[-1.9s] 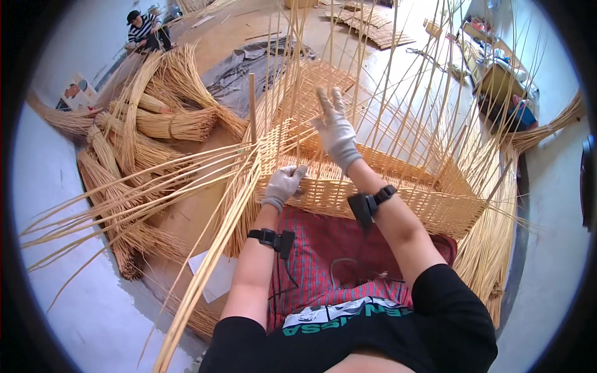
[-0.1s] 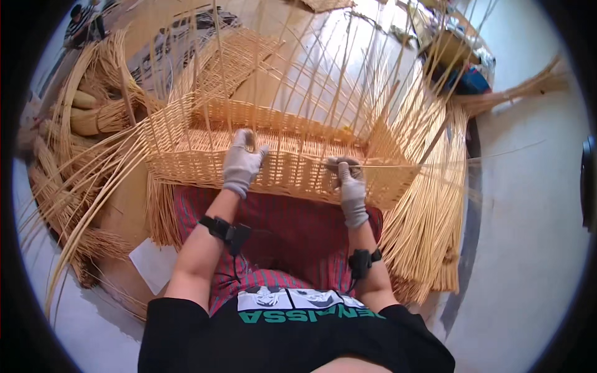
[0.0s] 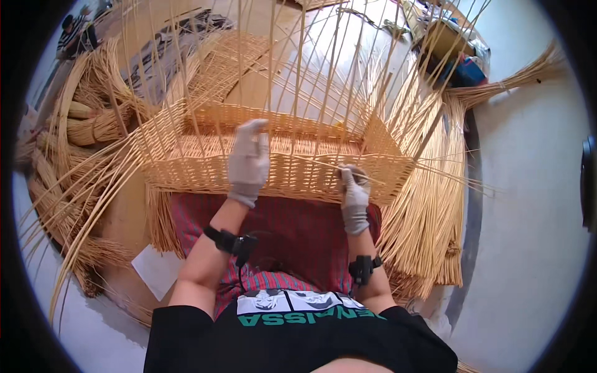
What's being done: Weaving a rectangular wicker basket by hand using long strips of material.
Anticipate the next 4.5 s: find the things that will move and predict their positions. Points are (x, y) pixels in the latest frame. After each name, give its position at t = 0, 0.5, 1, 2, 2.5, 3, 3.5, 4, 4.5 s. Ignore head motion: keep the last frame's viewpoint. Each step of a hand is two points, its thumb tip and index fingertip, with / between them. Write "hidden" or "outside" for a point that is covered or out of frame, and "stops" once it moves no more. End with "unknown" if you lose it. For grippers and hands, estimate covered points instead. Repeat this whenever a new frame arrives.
rectangular wicker basket: (280, 159) (283, 159) (294, 155) (291, 159) (286, 161) (280, 165) (264, 159) (268, 160) (273, 154)
long wicker strip: (368, 178) (369, 159) (403, 170) (441, 174) (435, 171) hidden hidden hidden hidden
long wicker strip: hidden hidden hidden hidden hidden hidden (113, 258) (213, 143) (179, 122)
left hand: (270, 139)/(264, 130) (300, 149)/(293, 143) (296, 140)/(289, 132) (361, 171)/(377, 148) (344, 133)/(338, 147) (224, 178)/(218, 173) (137, 187)/(131, 171) (151, 186)/(148, 177) (186, 146)/(186, 137)
right hand: (345, 168)/(344, 165) (335, 146)/(338, 138) (379, 166)/(378, 161) (419, 163)/(429, 148) (354, 166)/(366, 151) (362, 173)/(377, 159) (131, 251)/(109, 243) (221, 122)/(221, 118) (191, 92)/(191, 68)

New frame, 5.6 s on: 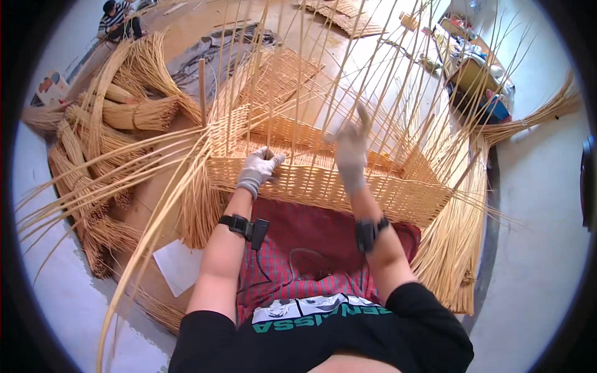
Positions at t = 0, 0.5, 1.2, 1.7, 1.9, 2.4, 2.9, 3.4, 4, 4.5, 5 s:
rectangular wicker basket: (322, 173) (328, 170) (331, 174) (330, 172) (327, 173) (325, 172) (336, 174) (339, 176) (340, 173) (355, 171) (345, 156)
long wicker strip: (322, 147) (340, 123) (421, 189) (470, 197) (441, 189) (409, 144) (451, 172) (490, 209) (490, 209) hidden hidden
left hand: (282, 155)/(276, 161) (321, 154)/(309, 157) (329, 136)/(330, 137) (350, 157)/(344, 150) (368, 163)/(362, 149) (365, 168)/(359, 172) (393, 190)/(410, 171) (419, 198)/(435, 179) (417, 185)/(419, 177) (458, 164)/(454, 156) (325, 201)/(329, 188)
right hand: (340, 137)/(344, 123) (350, 135)/(361, 117) (380, 173)/(383, 173) (402, 187)/(403, 182) (404, 173)/(405, 169) (391, 152)/(391, 137) (422, 166)/(431, 156) (446, 167)/(455, 153) (445, 177)/(453, 169) (442, 174)/(442, 174) (396, 261)/(394, 261)

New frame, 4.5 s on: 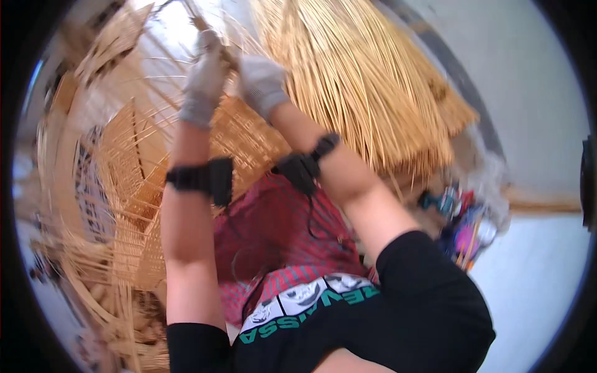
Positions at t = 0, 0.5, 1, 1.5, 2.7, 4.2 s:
rectangular wicker basket: (201, 163) (195, 159) (176, 185) stops
tape measure: hidden (328, 189) (310, 195) (285, 202) (290, 151) (254, 115)
left hand: (226, 50)/(222, 44) (195, 231)/(185, 221) (244, 238)/(246, 230) (281, 207)/(278, 205) (234, 244)/(233, 235) (241, 243)/(241, 235)
right hand: (241, 72)/(243, 69) (327, 175)/(328, 174) (319, 205)/(322, 195) (277, 217)/(282, 199) (276, 137)/(280, 149) (235, 103)/(236, 114)

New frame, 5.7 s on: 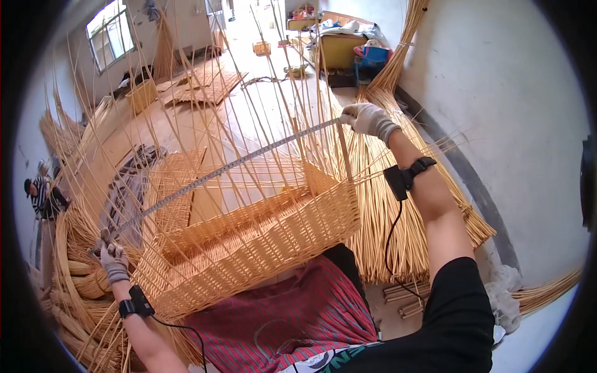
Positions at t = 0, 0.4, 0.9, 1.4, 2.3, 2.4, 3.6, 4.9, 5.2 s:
rectangular wicker basket: (252, 238) (252, 238) (252, 238) (252, 238) (232, 260) (233, 261) (209, 268) (235, 253) (235, 254)
tape measure: (351, 117) (359, 123) (358, 121) (355, 122) (343, 323) (341, 325) hidden hidden hidden
long wicker strip: hidden hidden hidden hidden hidden hidden (209, 259) (200, 268) (198, 267)
left hand: (102, 238)/(103, 229) (102, 242)/(105, 236) (102, 244)/(107, 237) (98, 243)/(98, 236) (183, 315)/(182, 311) (174, 317)/(172, 314) (151, 310)/(140, 306) (181, 282)/(181, 284) (181, 284)/(184, 287)
right hand: (344, 118)/(347, 117) (353, 126)/(352, 125) (363, 119)/(360, 120) (350, 122)/(351, 121) (342, 330)/(333, 321) (343, 331)/(334, 322) (195, 271)/(192, 269) (198, 259)/(195, 252) (193, 247)/(185, 234)

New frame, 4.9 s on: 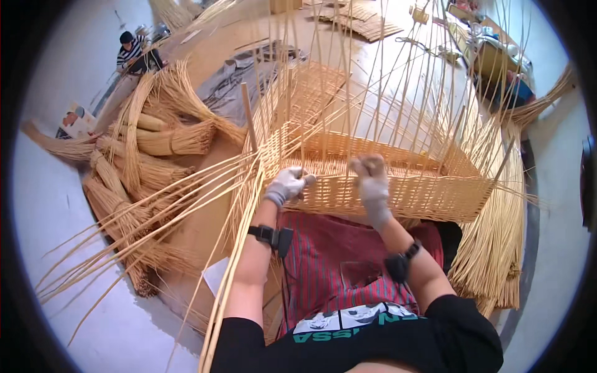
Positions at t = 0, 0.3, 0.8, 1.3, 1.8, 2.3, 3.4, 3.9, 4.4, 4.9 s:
rectangular wicker basket: (373, 177) (372, 178) (374, 179) (371, 175) (374, 178) (378, 181) (382, 179) (389, 182) (385, 182) (379, 181)
long wicker strip: (350, 172) (358, 170) (363, 186) (327, 141) (367, 130) (423, 180) (444, 152) (442, 133) (458, 185) (453, 156)
left hand: (312, 175)/(305, 177) (310, 176)/(305, 181) (325, 160)/(311, 148) (348, 180)/(331, 160) (347, 170)/(337, 174) (349, 146)/(329, 139) (406, 168)/(394, 171) (432, 167)/(426, 160) (432, 171)/(418, 165) (431, 169)/(417, 174)
right hand: (353, 162)/(355, 155) (365, 150)/(366, 134) (361, 186)/(358, 173) (341, 164)/(342, 149) (377, 133)/(380, 117) (413, 178)/(412, 177) (454, 143)/(453, 134) (448, 132)/(443, 135) (452, 181)/(451, 173) (453, 161)/(467, 142)

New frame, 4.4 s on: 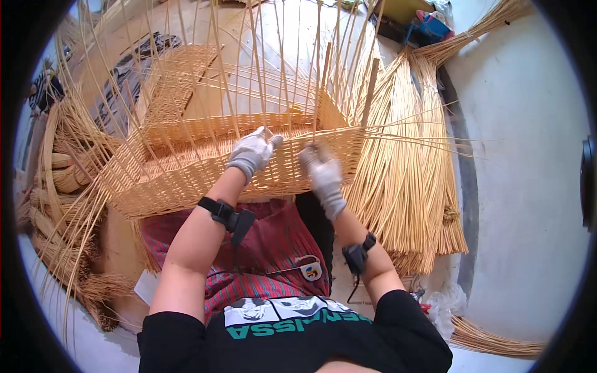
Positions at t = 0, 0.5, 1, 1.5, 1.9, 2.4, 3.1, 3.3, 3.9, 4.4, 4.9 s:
rectangular wicker basket: (238, 159) (229, 161) (227, 160) (231, 159) (219, 161) (208, 164) (221, 158) (220, 159) (218, 163) (213, 159) (212, 159)
long wicker strip: (312, 145) (293, 112) (400, 134) (386, 136) hidden hidden hidden hidden hidden hidden hidden
long wicker strip: hidden hidden hidden hidden hidden hidden (101, 151) (49, 144) (155, 180) (148, 161) (100, 152)
left hand: (278, 136)/(266, 131) (276, 134)/(264, 143) (318, 130)/(314, 123) (316, 125)/(313, 126) (329, 130)/(322, 124) (119, 208)/(114, 209) (131, 212)/(120, 198) (129, 206)/(123, 202) (123, 204)/(119, 199) (137, 179)/(138, 167) (138, 184)/(133, 166)
right hand: (299, 143)/(301, 132) (295, 118)/(312, 89) (354, 133)/(359, 124) (343, 135)/(351, 124) (330, 135)/(332, 122) (200, 195)/(196, 185) (102, 153)/(112, 149) (85, 149)/(98, 147) (164, 177)/(162, 178) (150, 155)/(150, 140) (135, 177)/(119, 161)

